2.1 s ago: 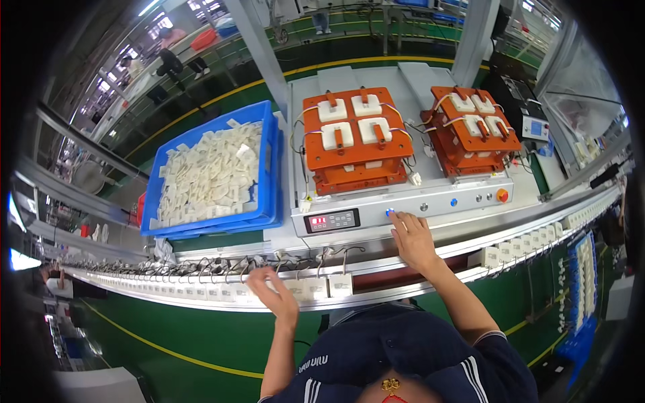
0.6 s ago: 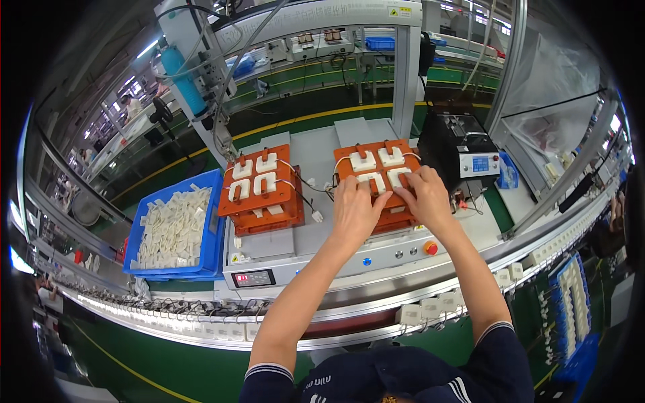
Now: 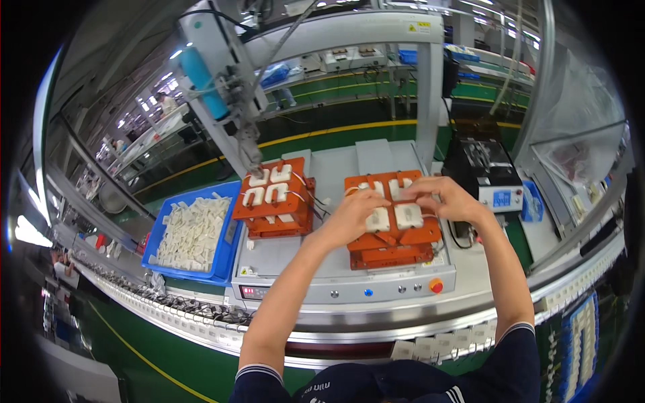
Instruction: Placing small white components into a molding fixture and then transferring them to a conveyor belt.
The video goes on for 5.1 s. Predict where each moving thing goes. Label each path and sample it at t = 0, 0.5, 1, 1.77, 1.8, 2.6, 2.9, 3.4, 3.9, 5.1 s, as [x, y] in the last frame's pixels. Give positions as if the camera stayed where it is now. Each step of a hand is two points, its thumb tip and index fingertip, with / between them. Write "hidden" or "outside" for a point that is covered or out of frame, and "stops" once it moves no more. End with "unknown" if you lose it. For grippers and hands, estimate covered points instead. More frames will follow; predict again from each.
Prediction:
white plastic component with wires: [401, 188] [401, 188] [401, 188] [401, 188] [401, 188] [401, 188] [401, 188] [401, 188] [401, 188] [420, 183]
left hand: [371, 216]/[387, 207] [382, 181]/[384, 178] [379, 186]/[374, 177] [379, 209]/[375, 199] [384, 224]/[380, 212] [314, 318]/[301, 295] [318, 317]/[303, 294] [350, 299]/[342, 281] [369, 229]/[365, 226] [360, 175]/[360, 191]
right hand: [423, 201]/[406, 194] [410, 181]/[405, 178] [406, 176]/[417, 172] [417, 189]/[430, 195] [418, 190]/[431, 195] [418, 184]/[428, 188] [421, 186]/[431, 190] [418, 184]/[430, 188] [419, 183]/[427, 187] [433, 208]/[436, 209]

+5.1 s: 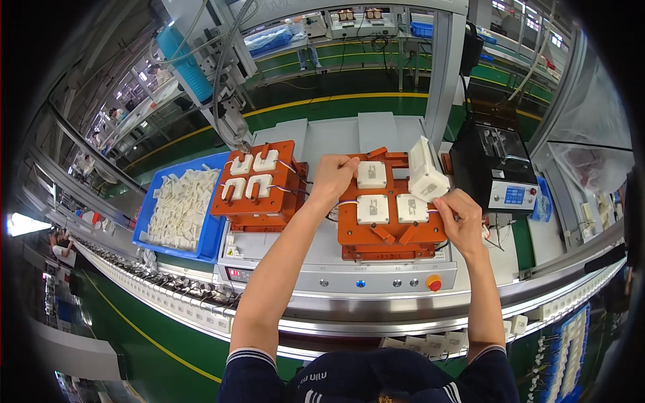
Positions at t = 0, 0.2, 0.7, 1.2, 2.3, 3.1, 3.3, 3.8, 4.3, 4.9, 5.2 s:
white plastic component with wires: [372, 174] [385, 159] [385, 159] [407, 166] [380, 182] [450, 292] [372, 367] [279, 331] [294, 336] [282, 327] [280, 327]
white plastic component with wires: [426, 171] [424, 175] [459, 160] [509, 166] [517, 203] [525, 244] [529, 286] [403, 340] [354, 354] [365, 344] [369, 339]
white plastic component with wires: [373, 209] [373, 209] [373, 209] [373, 209] [378, 207] [422, 320] [331, 371] [300, 340] [314, 346] [306, 343] [305, 342]
white plastic component with wires: [412, 209] [412, 209] [426, 193] [474, 201] [484, 251] [480, 301] [465, 336] [346, 340] [324, 349] [318, 345] [318, 345]
left hand: [357, 154]/[356, 171] [367, 130]/[368, 149] [378, 125]/[379, 146] [397, 142]/[390, 165] [354, 201]/[353, 197] [394, 291]/[376, 294] [338, 348]/[325, 352] [281, 355]/[291, 356] [293, 360]/[295, 365] [284, 353]/[300, 361] [284, 351]/[299, 361]
right hand: [438, 199]/[441, 201] [430, 209]/[439, 208] [457, 186]/[457, 194] [510, 189]/[506, 200] [518, 227]/[515, 238] [526, 271]/[519, 282] [520, 319]/[512, 329] [368, 359]/[366, 355] [326, 364]/[327, 363] [361, 362]/[347, 367] [348, 363]/[353, 358]

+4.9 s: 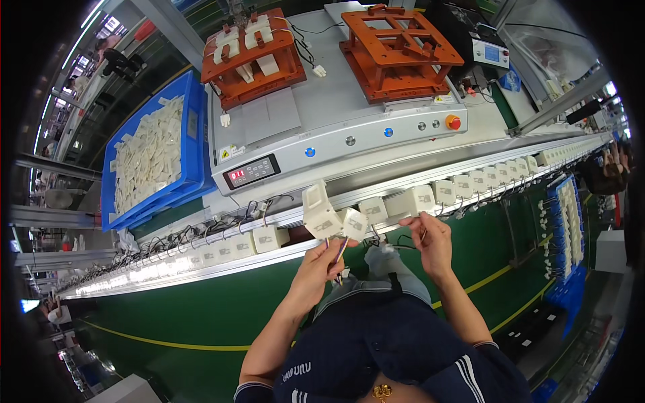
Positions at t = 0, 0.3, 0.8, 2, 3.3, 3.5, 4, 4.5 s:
white plastic component with wires: [319, 211] [317, 213] [306, 230] [345, 214] [533, 165] [526, 161] hidden hidden
white plastic component with wires: [352, 224] [349, 224] hidden [367, 210] hidden hidden hidden hidden
white plastic component with wires: [373, 211] [373, 211] [356, 216] [391, 203] hidden hidden hidden hidden
white plastic component with wires: [242, 245] [242, 245] [242, 245] [242, 245] [242, 245] [242, 245] [242, 245] [258, 241]
left hand: [337, 239]/[356, 244] [336, 238]/[355, 246] [326, 254]/[335, 249] [314, 262]/[308, 264] [344, 222]/[322, 214] [338, 225]/[326, 214] [347, 259]/[350, 244] [247, 243]/[254, 227]
right hand: [424, 214]/[411, 227] [408, 226]/[412, 216] [370, 233]/[352, 213] [325, 251]/[327, 242] [521, 175]/[523, 176] [515, 173]/[517, 174] [460, 168]/[456, 166] [271, 247]/[264, 226]

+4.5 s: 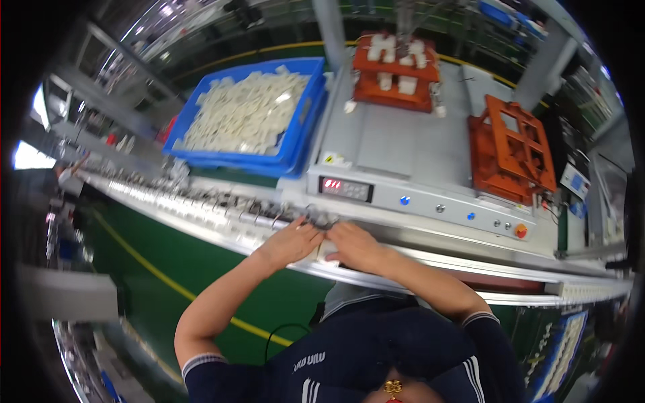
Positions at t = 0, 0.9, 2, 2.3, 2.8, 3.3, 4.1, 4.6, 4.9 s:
white plastic component with wires: [325, 253] [358, 260] [530, 104] [531, 108] [510, 120] [509, 120] [515, 121] stops
white plastic component with wires: [329, 252] [429, 266] [555, 126] [548, 122] [532, 131] stops
left hand: [310, 245]/[323, 235] [348, 260]/[353, 245] [519, 93]/[490, 100] [517, 98]/[502, 93] [501, 125]/[475, 105] [498, 127]/[476, 108] [498, 125]/[488, 106] [500, 124]/[506, 101] [500, 124]/[505, 105]
right hand: [330, 259]/[333, 239] [427, 271]/[434, 260] [558, 112]/[558, 131] [549, 104]/[551, 126] [526, 125]/[535, 142] [521, 130]/[535, 144] [526, 131]/[536, 144] [526, 129]/[516, 107] [526, 131]/[517, 116]

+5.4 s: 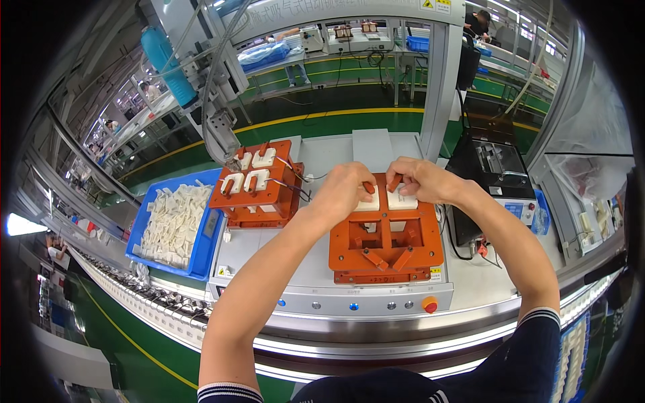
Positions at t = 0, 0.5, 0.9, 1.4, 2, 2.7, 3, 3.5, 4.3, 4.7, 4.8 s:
white plastic component with wires: hidden hidden hidden hidden [203, 338] [259, 324] [332, 238] [364, 214] [371, 227] stops
white plastic component with wires: hidden hidden hidden [198, 342] [224, 341] [427, 318] [458, 217] [419, 214] [412, 225] stops
left hand: [367, 197]/[372, 184] [360, 196]/[366, 189] [323, 356]/[323, 349] [199, 331]/[203, 322] [206, 336]/[206, 329] [235, 319]/[252, 318] [316, 230]/[308, 248] [367, 193]/[328, 209] [374, 230]/[357, 219] [369, 230]/[352, 225] [370, 231]/[353, 226]
right hand: [404, 192]/[393, 183] [412, 193]/[404, 189] [432, 216]/[424, 205] [217, 341]/[211, 332] [222, 342]/[240, 334] [465, 320]/[447, 311] [489, 199]/[478, 220] [423, 195]/[440, 218] [408, 218]/[437, 231] [404, 221]/[434, 232] [404, 223]/[434, 237]

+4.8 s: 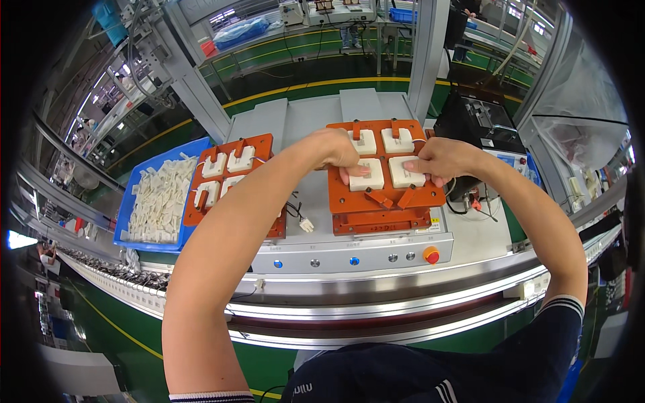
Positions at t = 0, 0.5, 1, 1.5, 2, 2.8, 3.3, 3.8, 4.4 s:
orange swivel clamp: [379, 198] [379, 198] [379, 198] [379, 198] [379, 198] [371, 177] [367, 179] stops
orange swivel clamp: [406, 197] [406, 197] [406, 197] [406, 197] [406, 197] [403, 177] stops
left hand: [366, 178]/[347, 176] [358, 186]/[340, 170] [382, 176]/[404, 166] [395, 179]/[403, 171] [381, 178]/[399, 172] [379, 187]/[369, 181] [371, 179]/[358, 173] [316, 162]/[332, 173] [331, 180]/[330, 173]
right hand: [401, 167]/[431, 183] [405, 164]/[428, 182] [420, 222]/[425, 220] [404, 207]/[409, 214] [428, 201]/[411, 171] [403, 185]/[411, 180] [408, 177]/[418, 177] [445, 157]/[428, 155] [440, 177]/[444, 165]

